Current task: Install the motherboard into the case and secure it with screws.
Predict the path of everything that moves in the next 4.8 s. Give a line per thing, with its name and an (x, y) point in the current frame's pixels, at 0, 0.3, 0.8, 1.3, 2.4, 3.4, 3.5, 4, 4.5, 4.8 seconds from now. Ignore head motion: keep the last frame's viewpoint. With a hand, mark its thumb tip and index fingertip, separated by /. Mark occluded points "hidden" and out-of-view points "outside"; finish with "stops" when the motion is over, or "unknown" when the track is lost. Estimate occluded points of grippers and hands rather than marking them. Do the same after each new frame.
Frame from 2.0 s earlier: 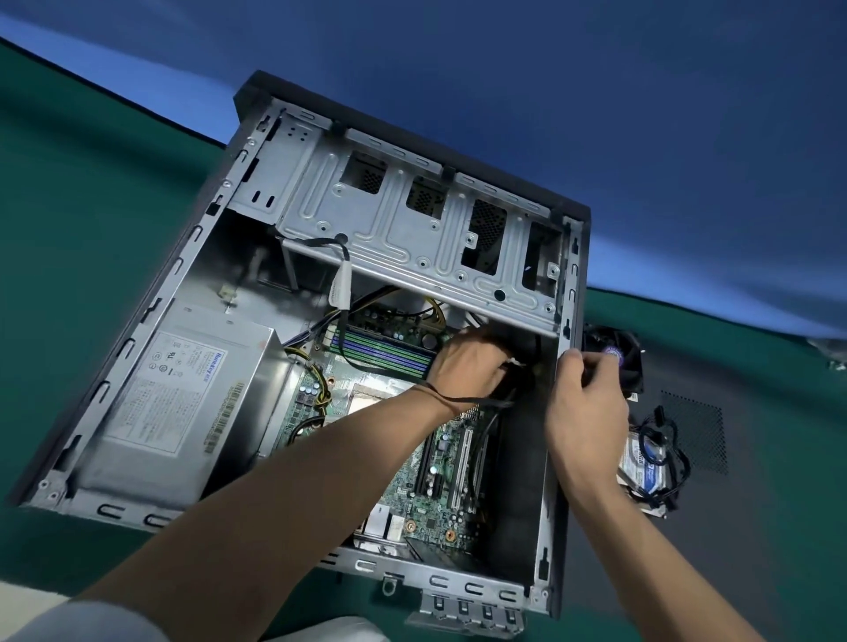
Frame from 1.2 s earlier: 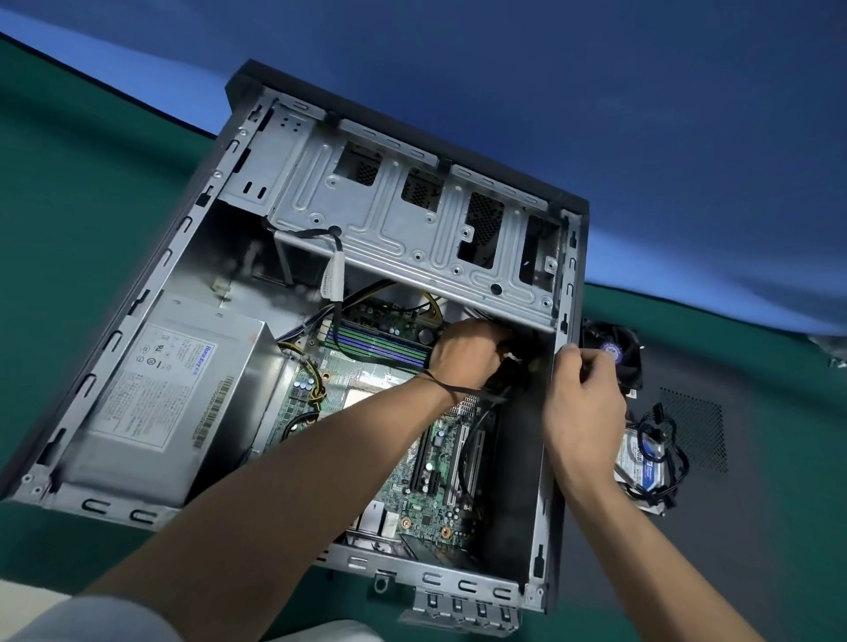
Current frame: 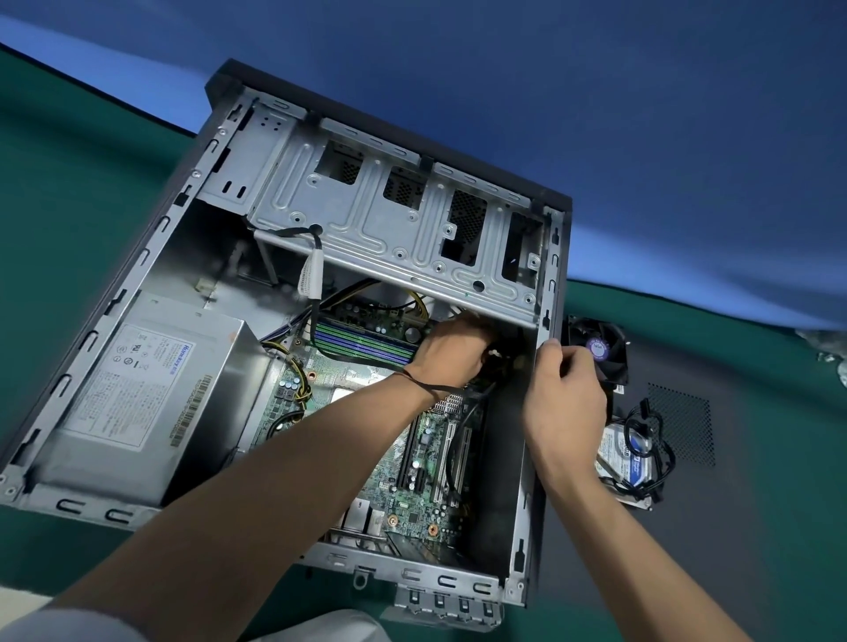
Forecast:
yellow and black power cable: (296, 373) (296, 373) (296, 373) (296, 373) (296, 373) (296, 373) (296, 373) (296, 373) (323, 419) (293, 366)
left hand: (470, 344)/(493, 334) (470, 343)/(492, 330) (477, 347)/(492, 335) (469, 346)/(491, 331) (477, 344)/(485, 341) (474, 450)/(459, 468) (481, 450)/(465, 473) (433, 433)/(432, 449) (308, 410)/(329, 413) (361, 441)/(372, 445)
right hand: (557, 340)/(545, 356) (558, 340)/(544, 356) (558, 340)/(543, 356) (557, 340)/(541, 359) (558, 340)/(540, 364) (553, 362)/(545, 382) (551, 374)/(545, 396) (538, 379)/(547, 389) (506, 442)/(562, 411) (506, 440)/(560, 411)

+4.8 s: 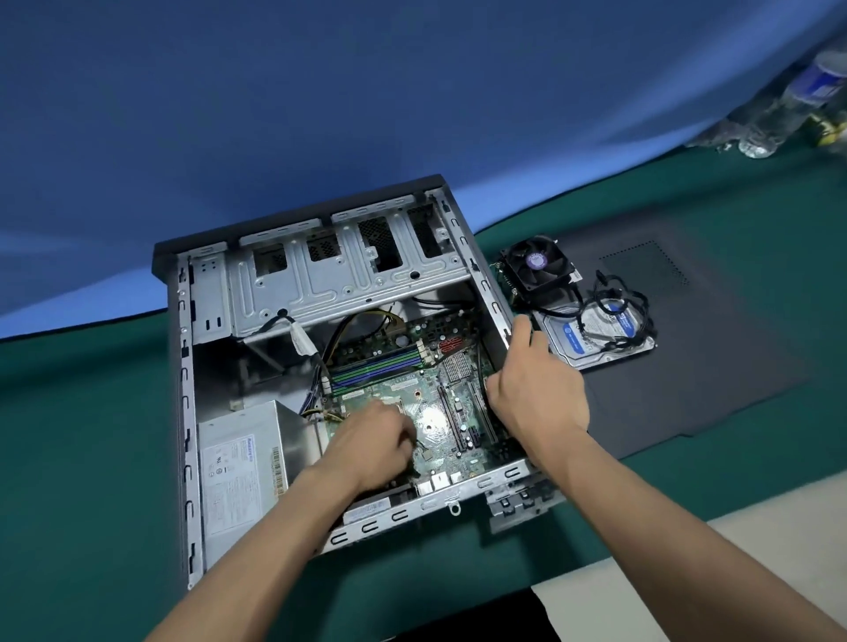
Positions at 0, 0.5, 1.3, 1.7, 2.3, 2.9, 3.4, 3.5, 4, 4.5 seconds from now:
yellow and black power cable: (333, 420) (344, 426) (341, 428) (343, 428) (338, 419) (385, 444) (380, 459) (380, 461) (382, 468) (376, 470)
left hand: (409, 433)/(420, 433) (437, 452)/(437, 455) (451, 450)/(451, 453) (453, 452)/(449, 458) (440, 440)/(443, 444) (392, 434)/(397, 441) (375, 422)/(370, 440) (369, 426)/(371, 437) (367, 477)/(365, 479) (365, 499)/(360, 499)
right hand: (503, 364)/(525, 319) (499, 363)/(520, 334) (494, 361)/(520, 339) (493, 362)/(519, 337) (493, 361)/(518, 332) (439, 391)/(450, 384) (398, 410)/(385, 411) (391, 409)/(380, 416) (401, 436)/(400, 448) (394, 434)/(399, 449)

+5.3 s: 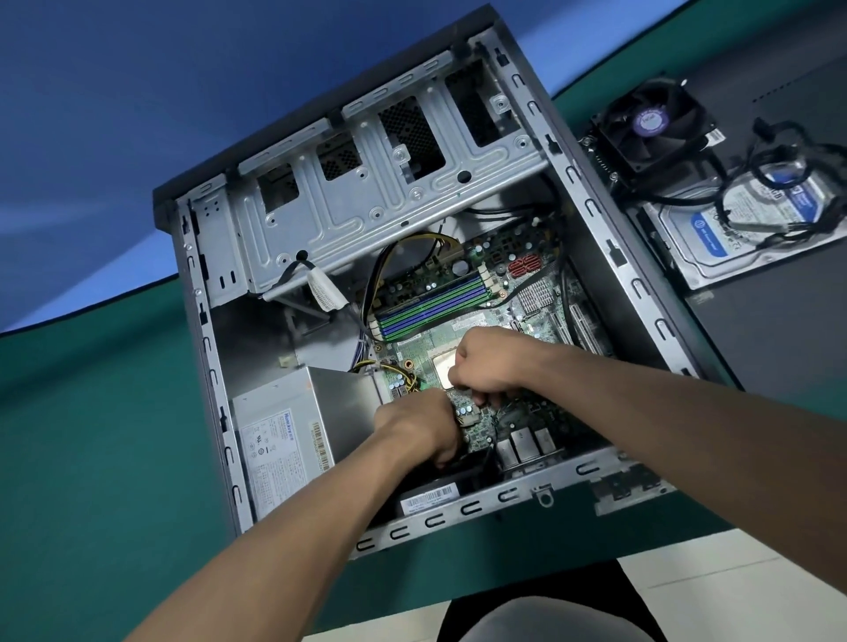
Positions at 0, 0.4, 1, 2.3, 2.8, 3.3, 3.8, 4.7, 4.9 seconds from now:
yellow and black power cable: (410, 381) (410, 380) (413, 382) (411, 379) (449, 419) (454, 401) (440, 419) (435, 437) (369, 383)
left hand: (430, 455)/(439, 445) (425, 455)/(432, 442) (433, 436)/(439, 437) (444, 437)/(440, 435) (433, 395)/(447, 399) (442, 392)/(440, 394) (441, 418)/(455, 408) (421, 426)/(428, 423) (431, 421)/(425, 417)
right hand: (462, 377)/(469, 397) (457, 374)/(468, 393) (458, 379)/(468, 396) (464, 384)/(469, 395) (458, 428)/(460, 405) (458, 383)/(459, 391) (450, 364)/(454, 371) (456, 416)/(462, 421) (456, 411)/(458, 422)

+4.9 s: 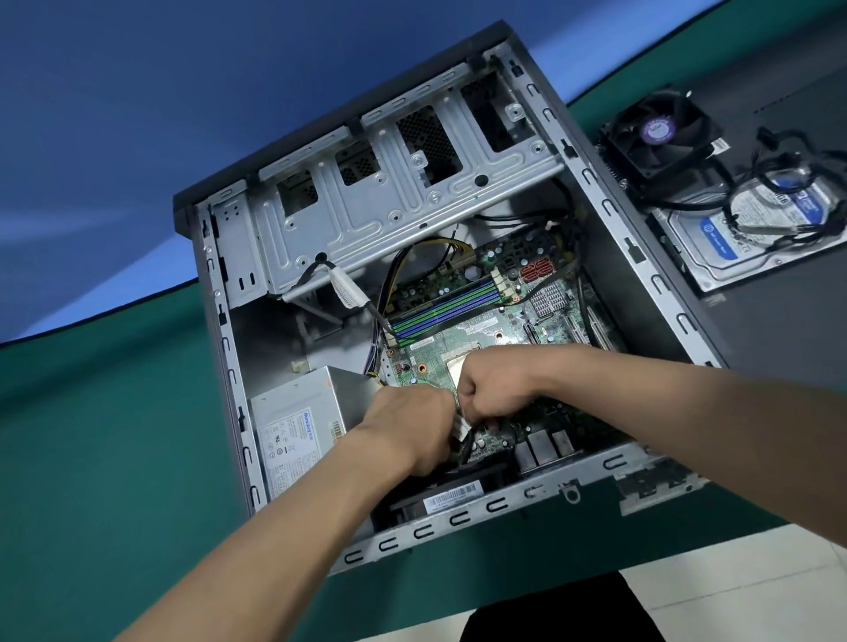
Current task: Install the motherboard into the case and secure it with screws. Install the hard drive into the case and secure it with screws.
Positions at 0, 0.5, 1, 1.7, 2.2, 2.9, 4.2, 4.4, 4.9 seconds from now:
3.5-inch hard drive: (756, 228) (756, 228) (756, 228) (756, 228) (756, 228) (756, 228) (760, 223) (761, 219) outside
yellow and black power cable: (384, 385) (386, 385) (385, 384) (386, 379) (384, 380) (393, 375) (407, 402) stops
left hand: (446, 424)/(441, 419) (451, 419)/(442, 420) (457, 424)/(445, 424) (447, 413)/(446, 416) (442, 418)/(445, 420) (446, 402)/(446, 405) (693, 235)/(718, 244) (698, 241)/(733, 235) (740, 93)/(720, 186)
right hand: (471, 414)/(473, 425) (468, 412)/(476, 421) (468, 413)/(475, 421) (479, 397)/(483, 409) (544, 365)/(583, 392) (551, 338)/(588, 380) (710, 291)/(661, 186) (722, 291)/(667, 190) outside/(824, 68)

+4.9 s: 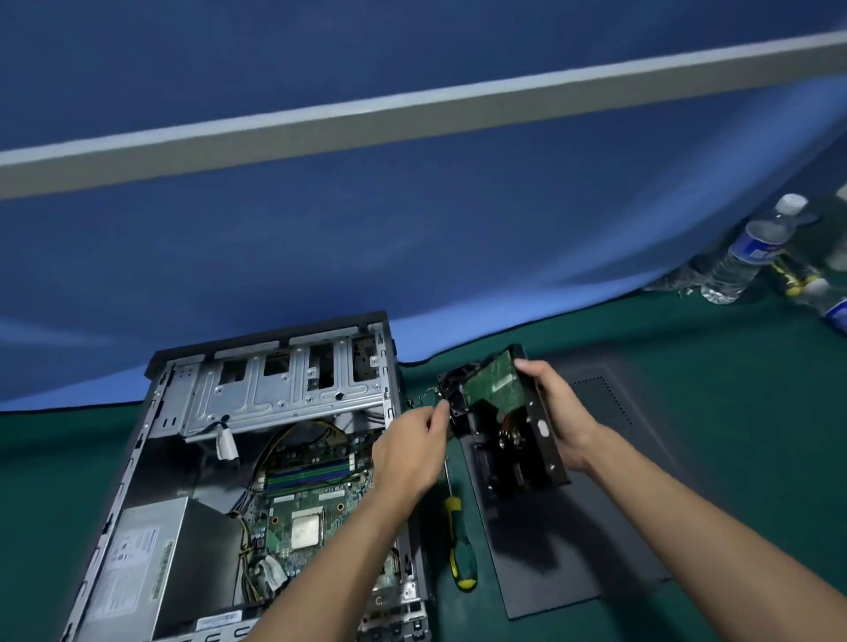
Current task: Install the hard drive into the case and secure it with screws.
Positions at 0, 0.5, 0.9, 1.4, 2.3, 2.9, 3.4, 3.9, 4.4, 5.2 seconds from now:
3.5-inch hard drive: (515, 425) (419, 388) (330, 380) (215, 359) (282, 476) (322, 458) (329, 422) (335, 385) stops
left hand: (443, 397)/(440, 440) (388, 361)/(396, 380) (286, 317)/(298, 347) (216, 330)/(251, 339) (284, 461)/(289, 473) (330, 444)/(336, 444) (319, 412)/(336, 417) (335, 403)/(334, 419) (327, 395)/(329, 418) (345, 399)/(351, 414)
right hand: (505, 365)/(481, 396) (454, 323)/(452, 350) (352, 310)/(357, 345) (237, 357)/(253, 389) (338, 435)/(339, 468) (320, 489)/(355, 450) (349, 445)/(369, 432) (380, 418)/(400, 420) (377, 411)/(407, 427) (445, 444)/(439, 446)

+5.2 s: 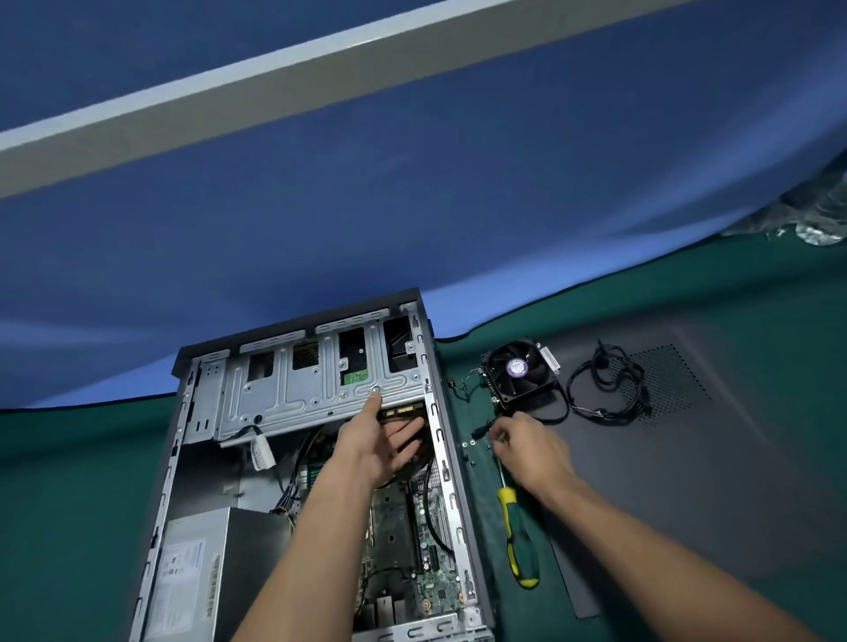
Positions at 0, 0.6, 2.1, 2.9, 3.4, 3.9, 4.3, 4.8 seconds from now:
green and yellow screwdriver: (512, 512) (512, 512) (512, 512) (512, 512) (512, 512) (510, 515) (509, 500) (492, 430)
small silver screw: hidden hidden (475, 442) (471, 405) (490, 413) (472, 412) (464, 408) (380, 393)
left hand: (382, 393)/(390, 404) (377, 392)/(390, 406) (380, 391)/(394, 411) (449, 394)/(459, 392) (484, 410)/(495, 413) (471, 413)/(479, 421) (464, 409)/(475, 419) (377, 394)/(389, 393)
right hand: (495, 432)/(488, 434) (507, 440)/(496, 437) (484, 450)/(478, 462) (470, 406)/(468, 408) (483, 415)/(478, 425) (494, 484)/(516, 492) (499, 486)/(514, 492) (472, 429)/(462, 395)

